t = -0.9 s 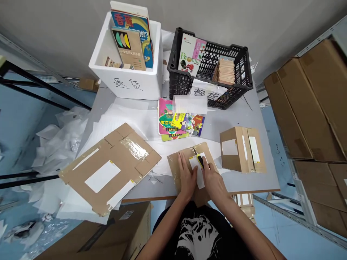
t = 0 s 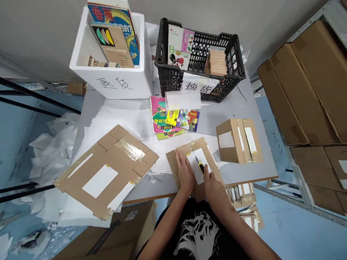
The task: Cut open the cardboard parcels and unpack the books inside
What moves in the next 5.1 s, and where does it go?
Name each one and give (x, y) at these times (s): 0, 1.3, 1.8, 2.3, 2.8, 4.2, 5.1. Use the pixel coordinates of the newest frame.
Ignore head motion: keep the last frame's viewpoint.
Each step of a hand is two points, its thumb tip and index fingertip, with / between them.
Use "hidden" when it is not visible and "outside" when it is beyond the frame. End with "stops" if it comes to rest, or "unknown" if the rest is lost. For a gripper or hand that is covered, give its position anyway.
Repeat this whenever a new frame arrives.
yellow and black utility knife: (201, 167) (251, 187) (249, 175) (242, 159) (238, 154) (218, 153) (223, 172)
taped cardboard parcel with large white label: (196, 168) (202, 168) (206, 169) (198, 166) (194, 167) (194, 149) (193, 152)
left hand: (187, 160)/(179, 149) (212, 189)/(223, 178) (214, 192)/(220, 177) (193, 189)/(211, 172) (194, 192)/(212, 171) (192, 172)/(186, 149) (190, 176)/(185, 153)
right hand: (212, 181)/(205, 166) (257, 200)/(254, 184) (253, 185)/(248, 172) (247, 165)/(239, 153) (240, 154)/(231, 146) (227, 157)/(214, 146) (235, 181)/(221, 166)

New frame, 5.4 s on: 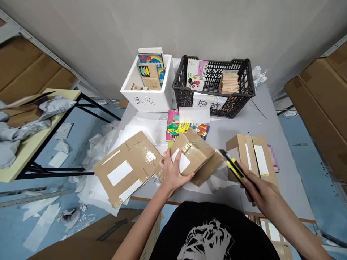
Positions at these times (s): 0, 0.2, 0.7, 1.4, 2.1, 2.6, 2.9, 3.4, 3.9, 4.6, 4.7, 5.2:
yellow and black utility knife: (237, 170) (232, 164) (214, 172) (191, 154) (220, 159) (224, 170) (211, 161) (208, 163) (207, 163) (208, 160) (209, 160) (213, 154)
taped cardboard parcel with large white label: (191, 157) (186, 164) (191, 167) (185, 179) (189, 172) (192, 169) (192, 164) (188, 163) (188, 164) (189, 162) stops
left hand: (192, 173)/(181, 150) (195, 162)/(178, 146) (186, 162)/(175, 153) (192, 210)/(175, 187) (196, 193)/(204, 163) (195, 182)/(199, 155) (190, 182)/(189, 157) (189, 182)/(188, 157) (190, 182)/(189, 157) (194, 177)/(191, 154) (195, 177)/(192, 154) (201, 171)/(198, 149)
right hand: (243, 181)/(236, 163) (236, 169)/(233, 155) (215, 168)/(214, 159) (194, 155)/(186, 143) (221, 158)/(218, 147) (225, 167)/(220, 158) (219, 166)/(210, 156) (217, 169)/(208, 158) (219, 171)/(209, 159) (225, 173)/(209, 157) (225, 172)/(210, 156) (223, 165)/(212, 152)

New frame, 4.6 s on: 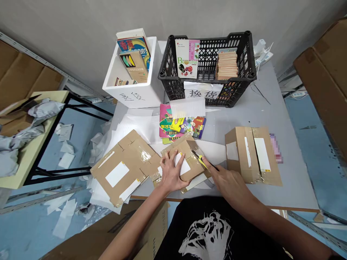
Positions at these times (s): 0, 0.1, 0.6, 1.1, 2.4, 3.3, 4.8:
yellow and black utility knife: (202, 161) (203, 160) (208, 153) (210, 155) (258, 146) (256, 161) (256, 161)
left hand: (189, 178)/(185, 154) (190, 177)/(186, 154) (197, 170)/(192, 148) (197, 170)/(193, 148) (198, 169)/(192, 151) (189, 174)/(184, 162) (170, 157)/(172, 147)
right hand: (220, 175)/(203, 158) (221, 174)/(203, 157) (219, 165)/(207, 150) (220, 166)/(207, 152) (266, 163)/(253, 146) (198, 165)/(196, 147) (173, 180)/(170, 172)

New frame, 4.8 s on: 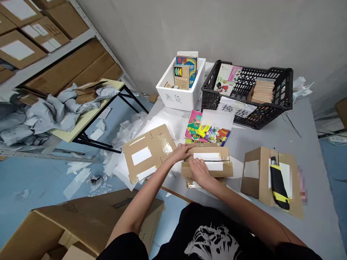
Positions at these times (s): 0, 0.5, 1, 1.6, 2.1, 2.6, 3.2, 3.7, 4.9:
taped cardboard parcel with large white label: (208, 164) (208, 169) (207, 165) (164, 166) (129, 146) (130, 148) (147, 155) (146, 156) (139, 153)
left hand: (191, 153)/(194, 146) (196, 161)/(199, 146) (193, 151)/(189, 155) (154, 179)/(162, 170) (117, 156)/(119, 145) unknown
right hand: (190, 173)/(189, 165) (201, 187)/(194, 181) (203, 185)/(202, 183) (183, 155)/(195, 139) (162, 143)/(162, 140) (158, 150)/(160, 148) (176, 158)/(177, 157) (175, 153)/(179, 147) (170, 154)/(173, 145)

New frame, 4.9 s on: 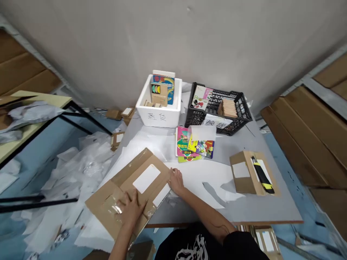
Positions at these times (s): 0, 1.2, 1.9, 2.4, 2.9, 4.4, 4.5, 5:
yellow and black utility knife: (262, 176) (277, 170) (272, 197) (281, 180) (265, 170) (267, 175) (267, 175) (270, 180)
taped cardboard parcel with large white label: (133, 194) (155, 184) stops
small taped cardboard parcel with narrow labels: (252, 173) (249, 169) (229, 178) (226, 174) (218, 179) (223, 180) stops
left hand: (144, 197)/(135, 190) (256, 173)/(244, 162) (250, 190)/(241, 168) (248, 186)/(245, 164) (237, 193)/(229, 168) (240, 194)/(239, 170) stops
right hand: (170, 180)/(170, 169) (273, 173)/(271, 173) (270, 197)/(263, 197) (281, 177)/(271, 170) (272, 174)/(263, 170) (276, 180)/(262, 172) (277, 181)/(263, 172) (282, 188)/(267, 179)

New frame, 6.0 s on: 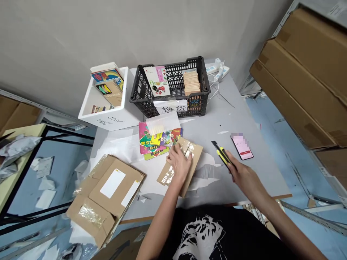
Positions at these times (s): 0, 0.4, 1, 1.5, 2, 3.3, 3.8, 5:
yellow and black utility knife: (222, 155) (197, 151) (198, 155) (197, 161) (206, 194) (243, 208) (216, 169) (211, 177)
small taped cardboard parcel with narrow labels: (181, 165) (187, 168) (196, 166) (196, 166) (197, 167) (201, 165) (194, 161) (189, 162)
left hand: (189, 154)/(179, 144) (181, 165)/(170, 158) (191, 165)/(183, 163) (190, 166)/(184, 163) (190, 166)/(184, 163) (193, 180)/(211, 168) (191, 179)/(191, 155) (185, 182)/(185, 157)
right hand: (229, 165)/(225, 151) (204, 162)/(200, 149) (200, 166)/(194, 153) (201, 171)/(194, 157) (215, 213)/(204, 191) (246, 212)/(246, 197) (224, 179)/(218, 164) (219, 189)/(213, 171)

